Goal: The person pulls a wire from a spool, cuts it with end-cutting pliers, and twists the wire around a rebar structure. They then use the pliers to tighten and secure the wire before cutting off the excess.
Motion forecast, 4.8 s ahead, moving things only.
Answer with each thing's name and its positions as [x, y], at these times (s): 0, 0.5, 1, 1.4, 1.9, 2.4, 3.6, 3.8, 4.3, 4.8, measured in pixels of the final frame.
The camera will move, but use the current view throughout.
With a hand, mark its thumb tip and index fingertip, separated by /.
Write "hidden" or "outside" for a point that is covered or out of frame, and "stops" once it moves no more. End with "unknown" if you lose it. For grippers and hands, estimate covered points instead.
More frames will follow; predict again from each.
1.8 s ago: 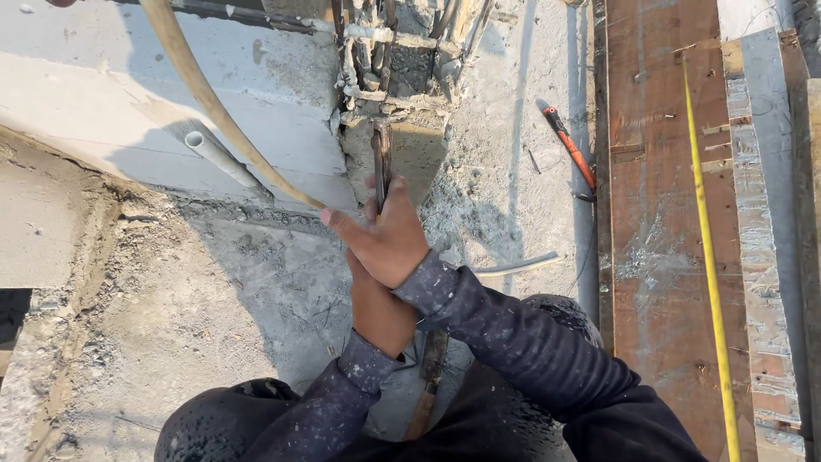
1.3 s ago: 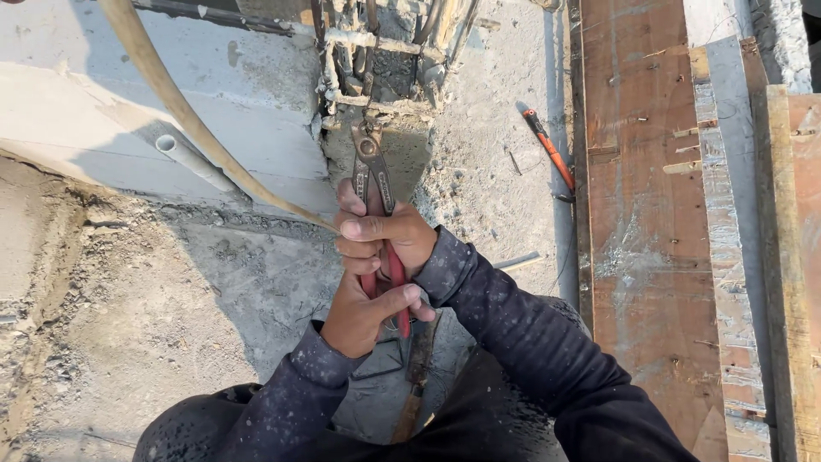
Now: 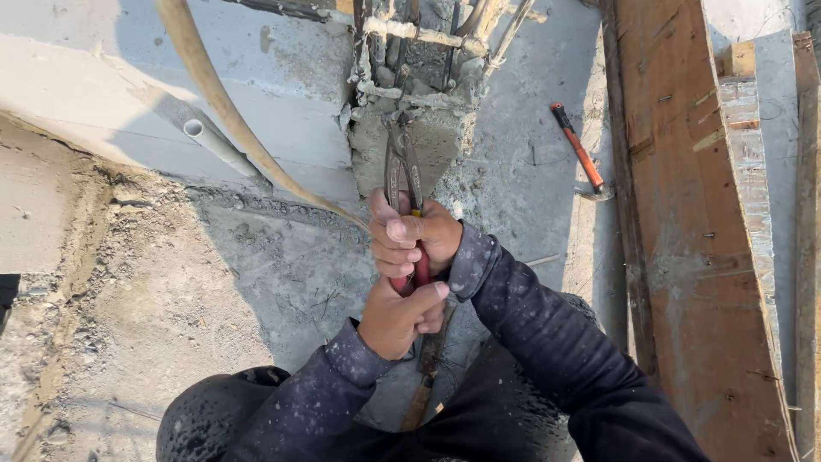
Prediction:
red-handled end-cutting pliers: [405, 205] [411, 205] [419, 226] [428, 223] [460, 222] [483, 246] [526, 292] stops
thin dark tie wire: hidden hidden hidden hidden hidden [415, 284] [468, 288] [493, 302] [437, 289] [433, 300]
left hand: [439, 289]/[436, 281] [449, 286]/[368, 229] [435, 284]/[382, 225] [440, 296]/[379, 241] [428, 297]/[417, 282] [401, 312]/[389, 322] [415, 368]/[417, 376] [434, 377]/[432, 383] [426, 325]/[439, 314] [405, 323]/[413, 307]
right hand: [392, 223]/[403, 222] [366, 204]/[384, 218] [412, 207]/[400, 237] [403, 193]/[398, 216] [445, 207]/[433, 215] [474, 231]/[437, 212] [535, 219]/[507, 191] [541, 221]/[525, 219] [477, 282]/[485, 272] [485, 293]/[487, 282]

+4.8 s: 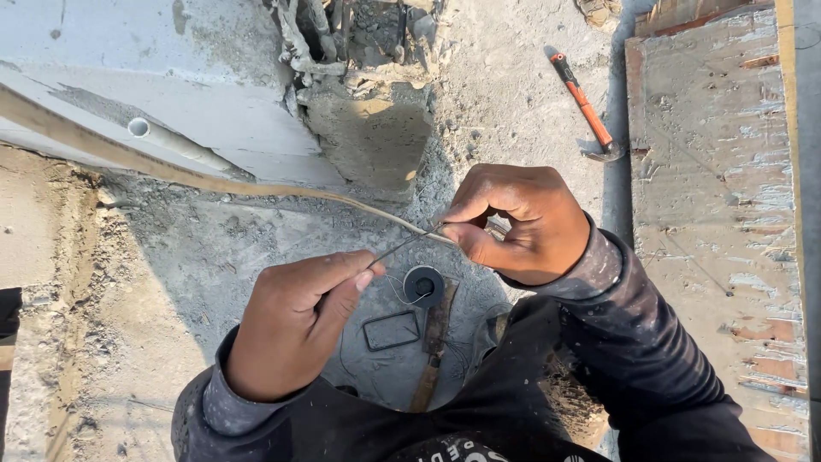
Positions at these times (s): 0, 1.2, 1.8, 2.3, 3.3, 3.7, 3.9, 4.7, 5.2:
thin dark tie wire: [395, 249] [396, 228] [401, 261] [391, 359] [395, 241] [408, 256] [411, 263] [406, 296] [407, 228]
left hand: [366, 278]/[376, 259] [369, 256]/[373, 229] [372, 261]/[385, 230] [381, 357]/[389, 330] [386, 267]/[379, 264] [395, 276]/[385, 274] [399, 283]/[386, 281] [406, 324]/[393, 317] [376, 248]/[384, 258]
right hand: [452, 235]/[451, 223] [447, 210]/[436, 221] [441, 269]/[444, 289] [406, 384]/[414, 387] [416, 229]/[422, 235] [420, 235]/[430, 235] [422, 247]/[429, 244] [410, 284]/[417, 288] [434, 290]/[407, 210]

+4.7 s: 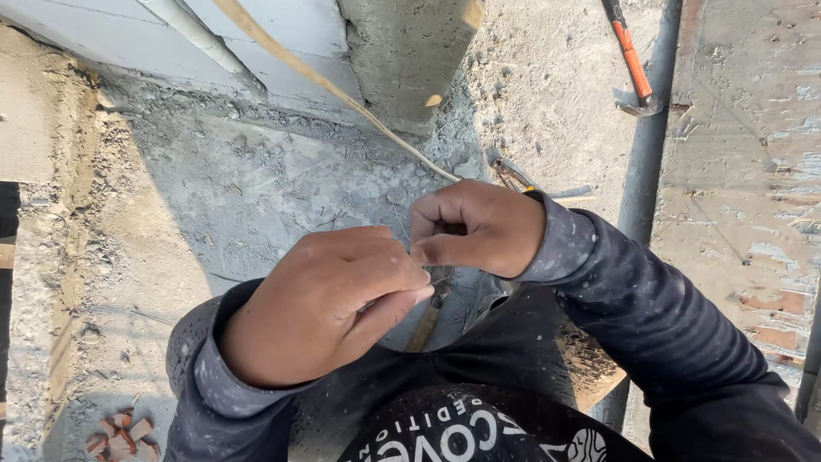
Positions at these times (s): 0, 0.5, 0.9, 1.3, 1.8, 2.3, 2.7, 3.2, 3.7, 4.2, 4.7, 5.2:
thin dark tie wire: [421, 266] [432, 191] [477, 202] [448, 168] [438, 127] [338, 46] outside [346, 46] [419, 115] [442, 130] [352, 79] [348, 82]
left hand: [421, 295]/[408, 287] [397, 211]/[403, 223] [460, 237]/[467, 245] [444, 219]/[458, 167] [422, 160]/[436, 146] [333, 79]/[358, 70] [333, 26]/[351, 15] [338, 83]/[345, 83] [415, 126]/[423, 133] [429, 150]/[438, 159] [372, 108]/[374, 111] [359, 84]/[362, 91]
right hand: [424, 253]/[430, 258] [453, 262]/[433, 171] [477, 210]/[465, 213] [464, 153]/[452, 163] [497, 65]/[463, 79] [460, 65]/[441, 38] [432, 83]/outside [428, 65]/[420, 3] [440, 99]/[419, 73] [465, 60]/[462, 43] [457, 77]/[473, 19] [452, 93]/[459, 36]

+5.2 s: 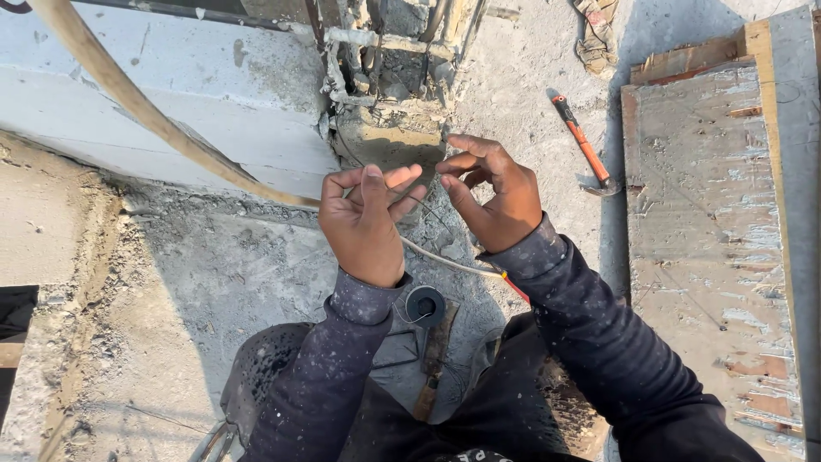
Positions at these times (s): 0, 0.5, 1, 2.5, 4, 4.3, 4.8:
thin dark tie wire: [362, 167] [374, 161] [391, 155] [419, 171] [428, 188] [430, 181] [472, 147]
left hand: [371, 170]/[372, 174] [368, 166]/[374, 166] [396, 163]/[401, 162] [424, 176]/[427, 178] [426, 196]/[434, 201] stops
right hand: [447, 180]/[454, 138] [452, 187]/[457, 146] [461, 195]/[463, 157] [469, 214]/[459, 176] [469, 215]/[470, 186] [468, 216]/[469, 187] [493, 196]/[515, 157]

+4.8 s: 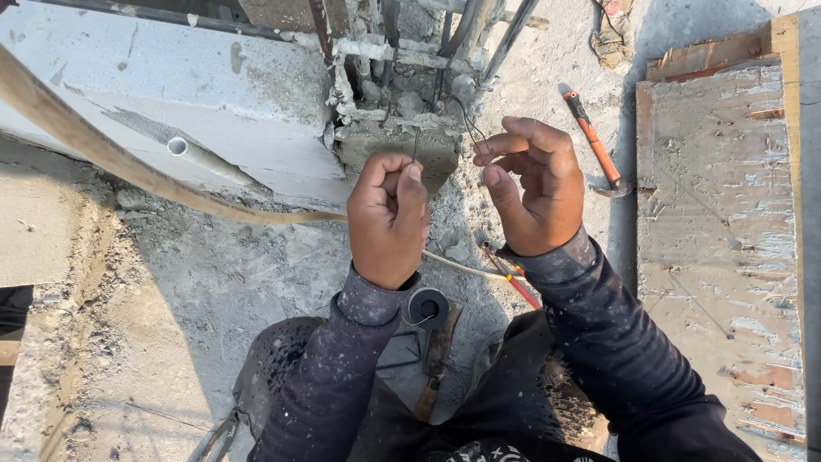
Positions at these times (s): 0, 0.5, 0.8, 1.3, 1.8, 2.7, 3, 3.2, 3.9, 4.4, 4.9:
thin dark tie wire: [462, 115] [440, 113] [444, 116] [422, 129] [401, 116] [436, 105] [438, 105] [443, 144] [485, 153] [436, 113] [413, 106]
left hand: [417, 173]/[421, 173] [391, 171]/[396, 169] [406, 159]/[414, 159] [416, 165]/[428, 170] [444, 149]/[441, 147] [474, 154]/[501, 123] [480, 149]/[507, 134] [477, 145]/[503, 142] [516, 146]/[535, 136] [490, 163]/[506, 147] [402, 146]/[429, 142]
right hand: [488, 169]/[510, 125] [467, 131]/[442, 147] [459, 144]/[457, 159] [423, 157]/[421, 161] [413, 196]/[409, 195] [476, 171]/[456, 148] [431, 90]/[407, 73] [415, 112]/[375, 97] [450, 131]/[417, 123] [430, 119]/[418, 108] [467, 91]/[445, 89]

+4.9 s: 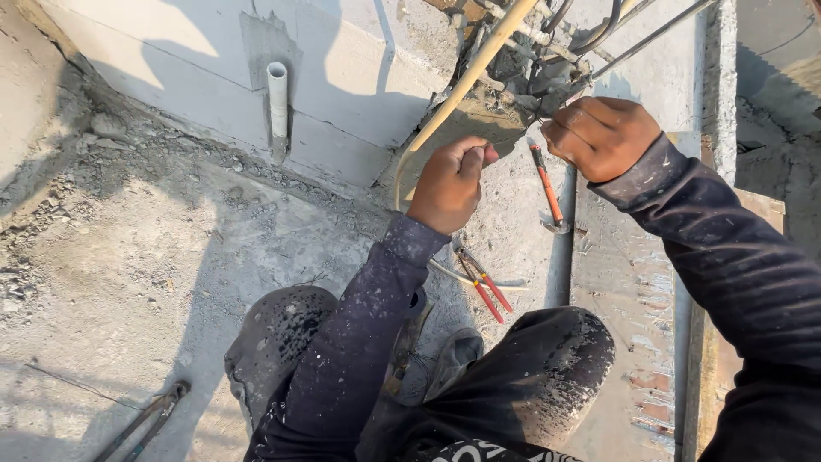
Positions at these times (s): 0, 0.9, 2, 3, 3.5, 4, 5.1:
red-handled end-cutting pliers: [480, 280] [480, 280] [613, 200] [518, 166] [521, 158] [520, 160] [484, 175]
thin dark tie wire: [520, 128] [621, 150] [621, 150] [539, 131] [542, 129] [525, 99] [511, 108]
left hand: [477, 149]/[490, 157] [527, 192]/[512, 175] [548, 185]/[535, 153] [526, 163]/[525, 163] [532, 161]/[531, 158] [513, 115]/[507, 109] [531, 166]/[511, 185]
right hand: [556, 139]/[553, 131] [528, 234]/[533, 208] [605, 246]/[605, 203] [535, 200]/[523, 182] [533, 201]/[528, 179] [505, 194]/[519, 179] [478, 231]/[459, 230]

